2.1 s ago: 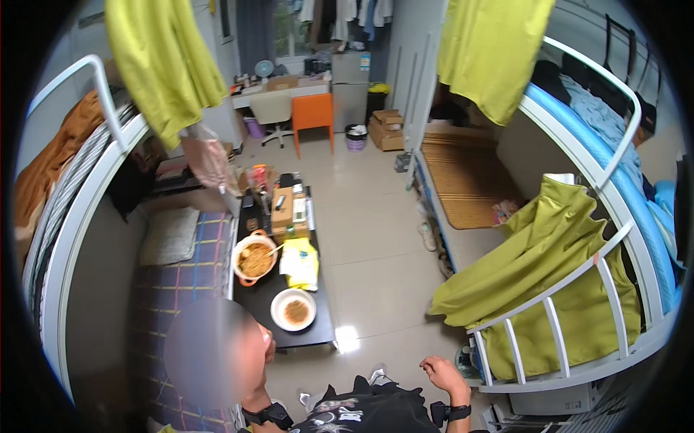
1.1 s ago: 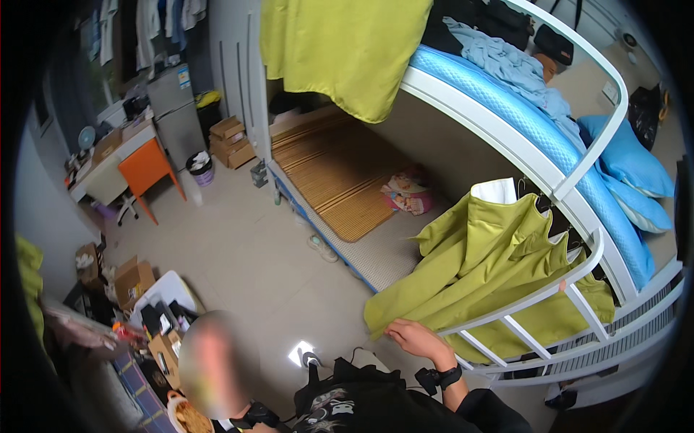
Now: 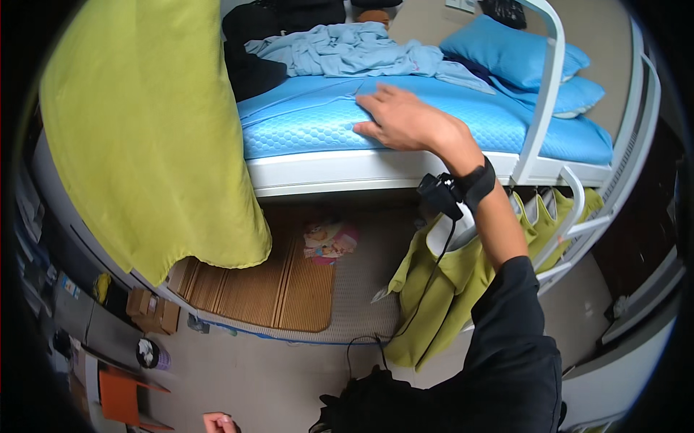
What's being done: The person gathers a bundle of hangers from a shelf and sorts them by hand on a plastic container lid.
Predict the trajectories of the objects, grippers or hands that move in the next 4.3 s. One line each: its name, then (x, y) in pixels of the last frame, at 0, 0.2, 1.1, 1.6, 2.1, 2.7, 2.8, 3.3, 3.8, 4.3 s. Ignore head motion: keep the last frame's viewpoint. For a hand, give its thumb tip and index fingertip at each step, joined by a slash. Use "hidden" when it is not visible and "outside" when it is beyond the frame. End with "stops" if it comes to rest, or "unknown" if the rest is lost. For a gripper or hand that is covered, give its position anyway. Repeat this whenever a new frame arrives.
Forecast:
periwinkle blue hanger: (320, 100) (341, 106) (233, 414) (155, 390) (116, 372) (89, 311) (87, 303) (85, 317) (94, 330) (96, 320)
left hand: (222, 416)/(227, 421) (214, 410)/(217, 413) (236, 432)/(228, 418) (181, 426)/(180, 420) (135, 413)/(133, 414) (98, 338)/(95, 340) (93, 331)/(90, 332) (86, 335)/(85, 339) (90, 341)/(92, 347) (88, 325)/(91, 332)
right hand: (365, 127)/(363, 99) (384, 145)/(381, 113) (267, 405)/(259, 404) (165, 370)/(153, 373) (115, 361)/(103, 360) (107, 313)/(103, 292) (103, 302)/(102, 285) (91, 295)/(90, 292) (98, 296)/(100, 298) (102, 302)/(107, 300)

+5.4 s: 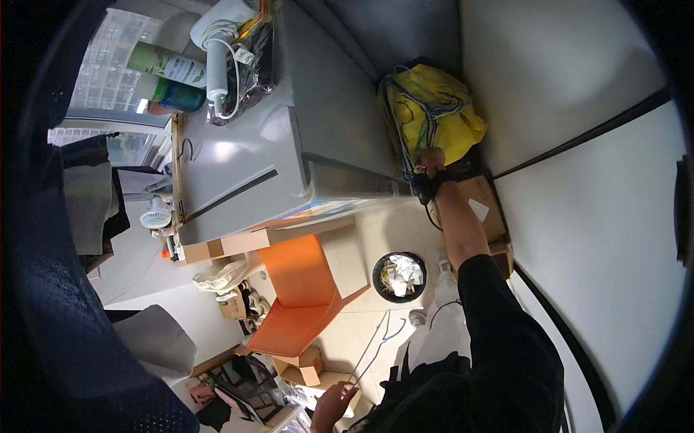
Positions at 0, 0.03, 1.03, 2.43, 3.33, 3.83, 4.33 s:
periwinkle blue hanger: (375, 344) (376, 345) (370, 344) (290, 390) hidden hidden hidden
bundle of colorful hangers: (418, 119) (418, 118) (452, 172) (284, 417) outside outside (270, 429)
left hand: (357, 389)/(349, 385) (358, 390)/(350, 386) (348, 390)/(349, 391) (346, 421)/(346, 416) (313, 422)/(293, 409) (306, 421)/(299, 412) (282, 418)/(286, 411)
right hand: (416, 148)/(422, 160) (413, 147)/(420, 160) (459, 197)/(455, 207) (341, 411)/(349, 403) (349, 415)/(343, 405) (335, 424)/(327, 416) (304, 418)/(295, 410)

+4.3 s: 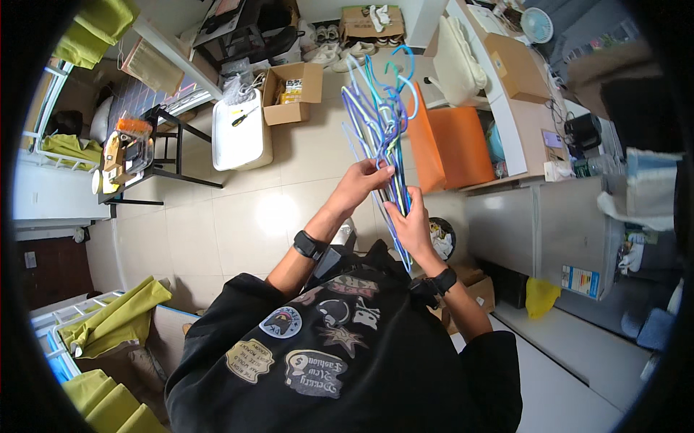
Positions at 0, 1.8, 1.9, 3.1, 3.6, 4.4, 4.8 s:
bundle of colorful hangers: (384, 152) (229, 154) (229, 154) (239, 143) (225, 139) (238, 134) (222, 138)
left hand: (390, 168)/(391, 169) (239, 150)/(242, 150) (238, 149)/(242, 150) (239, 134)/(241, 135) (222, 135)/(225, 131) (234, 128)/(237, 125) (221, 133)/(224, 131)
right hand: (387, 203)/(402, 191) (245, 158)/(246, 161) (245, 157)/(246, 160) (256, 136)/(256, 129) (247, 129)/(246, 127) (244, 135)/(245, 133) (250, 122)/(249, 125)

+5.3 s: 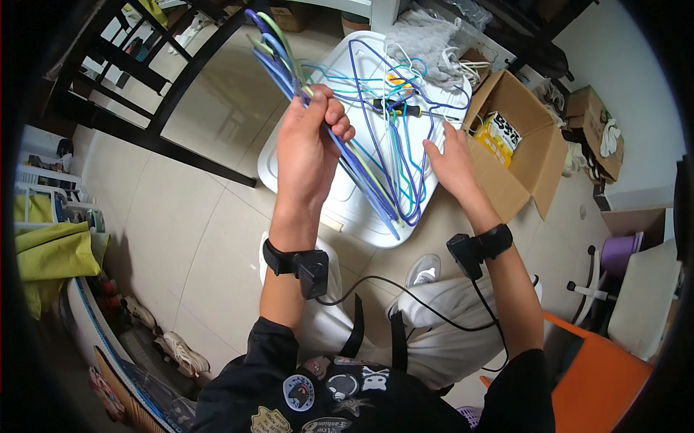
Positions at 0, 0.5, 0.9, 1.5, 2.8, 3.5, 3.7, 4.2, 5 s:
periwinkle blue hanger: hidden hidden hidden hidden (299, 159) (320, 208) (325, 209) (346, 208) (301, 189)
bundle of colorful hangers: (331, 130) (356, 127) (353, 120) (339, 132) (333, 135) (319, 156) (322, 164) (339, 173) (298, 170)
white hanger: (418, 119) (407, 119) (394, 119) (373, 119) stops
left hand: (317, 90)/(328, 98) (346, 95)/(364, 89) (348, 92)/(375, 107) (319, 96)/(309, 78) (263, 89)/(269, 71) (288, 86)/(308, 79) (298, 86)/(318, 83) (323, 95)/(345, 92) (231, 92)/(253, 85)
right hand: (427, 140)/(447, 127) (386, 162)/(378, 178) (388, 173)/(382, 183) (380, 190)/(377, 199) (371, 191)/(369, 200) (357, 215)/(355, 203) (361, 211)/(359, 195) (402, 161)/(390, 150) (432, 152)/(449, 158)

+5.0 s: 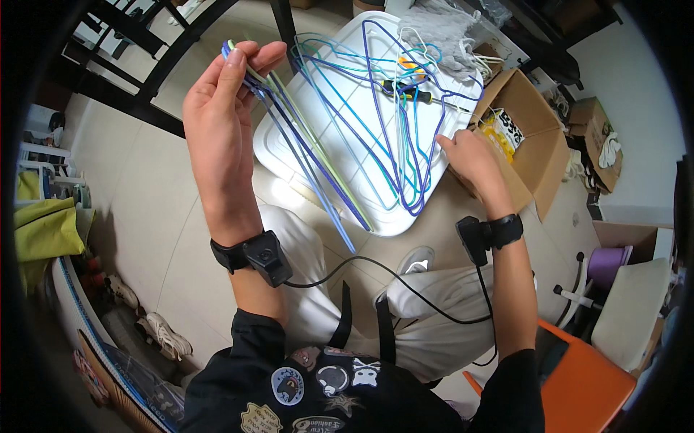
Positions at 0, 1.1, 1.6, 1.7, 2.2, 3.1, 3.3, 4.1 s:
periwinkle blue hanger: (304, 168) (318, 180) (325, 165) (322, 166) (325, 179) (299, 181) (307, 179) (316, 172)
bundle of colorful hangers: (301, 146) (316, 151) (319, 139) (316, 140) (323, 143) (303, 156) (308, 154) (320, 149)
purple hanger: (407, 108) (404, 110) (332, 115) (320, 119) (315, 139) hidden hidden hidden
white hanger: (393, 108) (393, 108) (393, 108) (393, 108) (393, 108) (393, 108) (393, 108) (357, 121)
left hand: (233, 52)/(259, 47) (266, 49)/(290, 45) (269, 45)/(292, 38) (271, 44)/(294, 39) (291, 52)/(303, 44) (271, 54)/(283, 47) (275, 57)/(285, 51) (309, 54)/(321, 50)
right hand: (438, 141)/(454, 149) (435, 120)/(443, 124) (376, 162)/(381, 154) (368, 170)/(374, 162) (359, 181)/(369, 171) (431, 145)/(445, 159) (432, 147)/(443, 157) (371, 160)/(383, 156)

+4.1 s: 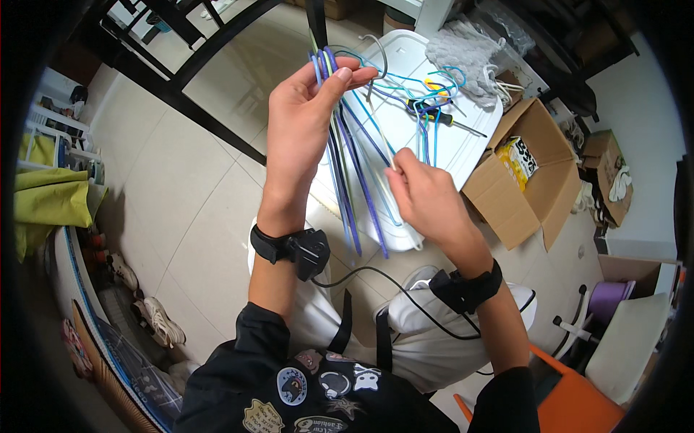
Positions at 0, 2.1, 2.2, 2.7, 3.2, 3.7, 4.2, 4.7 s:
periwinkle blue hanger: (338, 179) (327, 170) (324, 174) (324, 171) (322, 168) (320, 168) (315, 170) (314, 170)
bundle of colorful hangers: (345, 157) (329, 154) (326, 156) (326, 152) (323, 152) (321, 152) stops
white hanger: (382, 135) (345, 172) (342, 173) (342, 166) (340, 166) (338, 168) stops
light blue hanger: hidden (393, 130) (394, 129) (401, 131) (451, 140) (467, 151) (481, 134) (480, 138)
left hand: (345, 66)/(355, 64) (304, 60)/(320, 57) (301, 61)/(317, 58) (294, 57)/(309, 52) (295, 57)/(308, 52) (295, 57)/(311, 53) (285, 58)/(298, 52) (287, 60)/(300, 54)
right hand: (391, 173)/(402, 171) (417, 187)/(423, 188) (421, 183)/(425, 183) (433, 165)/(427, 171) (514, 161)/(494, 166) (537, 162)/(517, 166) (531, 157)/(520, 158) (553, 161)/(537, 163)

